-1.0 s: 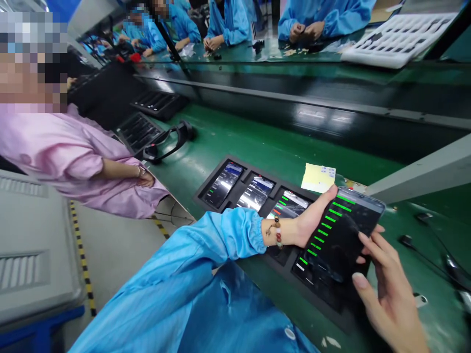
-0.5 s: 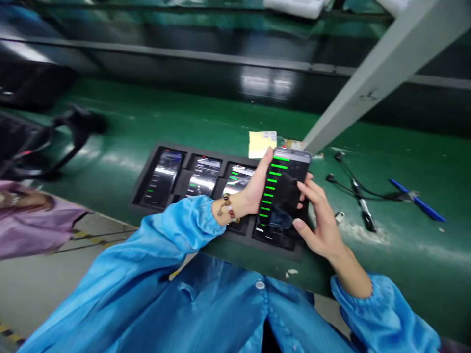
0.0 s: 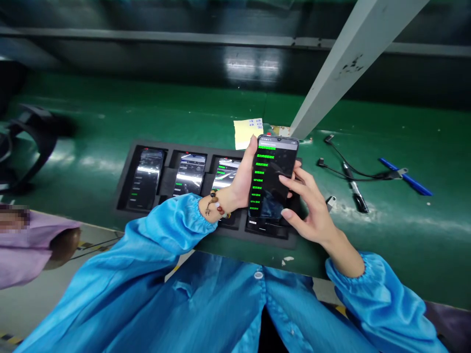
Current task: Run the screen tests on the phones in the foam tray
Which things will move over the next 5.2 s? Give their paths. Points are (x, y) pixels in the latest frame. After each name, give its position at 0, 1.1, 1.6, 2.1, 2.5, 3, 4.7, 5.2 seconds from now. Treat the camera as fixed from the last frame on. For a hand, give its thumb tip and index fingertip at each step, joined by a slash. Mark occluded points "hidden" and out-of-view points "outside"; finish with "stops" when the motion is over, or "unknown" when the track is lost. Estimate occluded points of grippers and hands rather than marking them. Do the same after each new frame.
black smartphone: (272, 179) (272, 177) (273, 178) (284, 198) (327, 176) (327, 172) (322, 168) (322, 168)
left hand: (254, 135)/(293, 154) (252, 137)/(296, 160) (250, 137)/(296, 163) (262, 141)/(290, 161) (229, 110)/(264, 129) (126, 164)/(130, 165) (133, 165)/(129, 161) (133, 166)/(127, 161)
right hand: (281, 211)/(280, 179) (280, 210)/(295, 165) (281, 207)/(301, 160) (316, 184)/(267, 186) (365, 159)/(308, 164) (359, 156)/(322, 155) (321, 180)/(321, 161) (313, 186)/(321, 161)

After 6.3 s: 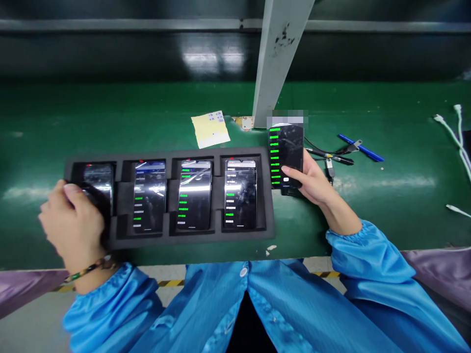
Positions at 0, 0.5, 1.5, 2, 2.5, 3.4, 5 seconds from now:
black smartphone: (286, 154) (286, 154) (285, 155) (286, 154) (297, 158) hidden hidden
right hand: (282, 167)/(284, 144) (284, 163)/(284, 144) (285, 162)/(284, 144) (288, 159)/(284, 144) (329, 137)/(282, 145) unknown

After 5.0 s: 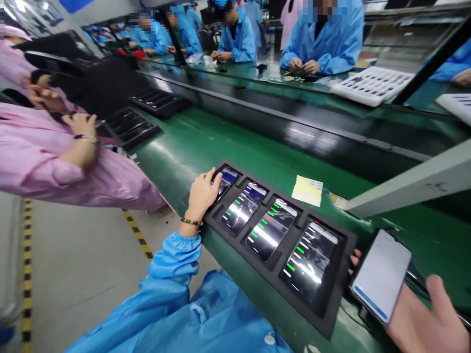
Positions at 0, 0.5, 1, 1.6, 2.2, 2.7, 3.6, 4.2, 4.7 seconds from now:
black smartphone: hidden (382, 278) (401, 274) (423, 270) (403, 261) (408, 265) (450, 302) outside outside
short black adapter cable with silver USB drive: (366, 321) (366, 321) (366, 321) (366, 321) (366, 321) (366, 321) (372, 336) (383, 349) outside
left hand: (220, 176)/(215, 169) (221, 176)/(216, 170) (221, 173)/(218, 174) (220, 172)/(217, 170) (221, 172)/(218, 169) (223, 173)/(220, 168) outside outside outside

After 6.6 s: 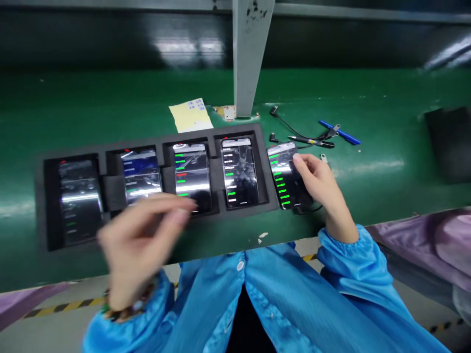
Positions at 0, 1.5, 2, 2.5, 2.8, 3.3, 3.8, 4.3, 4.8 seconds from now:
black smartphone: (288, 176) hidden outside hidden hidden hidden hidden hidden hidden
black foam tray of phones: (163, 186) (163, 186) (163, 186) (163, 186) (163, 186) (179, 185) (195, 191) stops
short black adapter cable with silver USB drive: (314, 209) (352, 215) (355, 213) (329, 189) (316, 178) (322, 185) stops
left hand: (181, 203)/(187, 198) (325, 216)/(317, 236) (324, 211)/(318, 232) (305, 226)/(312, 224) (250, 253)/(261, 227) (65, 208)/(39, 196) (120, 224)/(123, 216) (92, 225)/(92, 214) (97, 232)/(89, 217)

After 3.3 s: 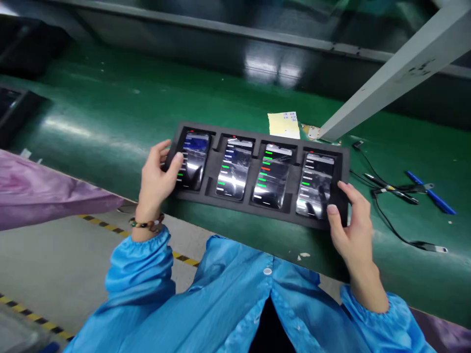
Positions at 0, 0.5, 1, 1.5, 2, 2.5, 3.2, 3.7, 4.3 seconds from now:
black foam tray of phones: (254, 174) (267, 184) (267, 184) (267, 184) (267, 184) (267, 184) (267, 184) (267, 184) (272, 186)
left hand: (182, 157)/(171, 142) (209, 184)/(210, 178) (196, 176)/(196, 168) (193, 181)/(193, 169) (190, 180)/(189, 171) (192, 180)/(190, 170) (195, 179)/(192, 167) (208, 193)/(212, 183) (178, 172)/(181, 159)
right hand: (328, 210)/(341, 186) (345, 219)/(332, 203) (344, 206)/(331, 191) (293, 212)/(281, 198) (273, 210)/(265, 191) (299, 191)/(295, 173) (305, 196)/(297, 182) (326, 197)/(313, 188) (369, 202)/(364, 182)

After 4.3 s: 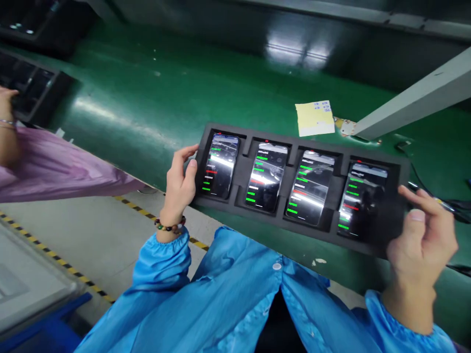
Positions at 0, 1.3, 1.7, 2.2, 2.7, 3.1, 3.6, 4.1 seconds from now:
black foam tray of phones: (292, 184) (308, 180) stops
left hand: (193, 162)/(197, 148) (227, 155)/(230, 141) (225, 155)/(230, 149) (269, 172)/(281, 163) (230, 154)/(231, 146) (259, 175)/(267, 166) (263, 173)/(275, 159) (256, 180)/(269, 171)
right hand: (411, 213)/(405, 188) (421, 225)/(403, 207) (413, 223)/(392, 205) (408, 222)/(395, 201) (416, 226)/(389, 209) (416, 226)/(393, 206) (347, 216)/(334, 198) (352, 203)/(346, 181)

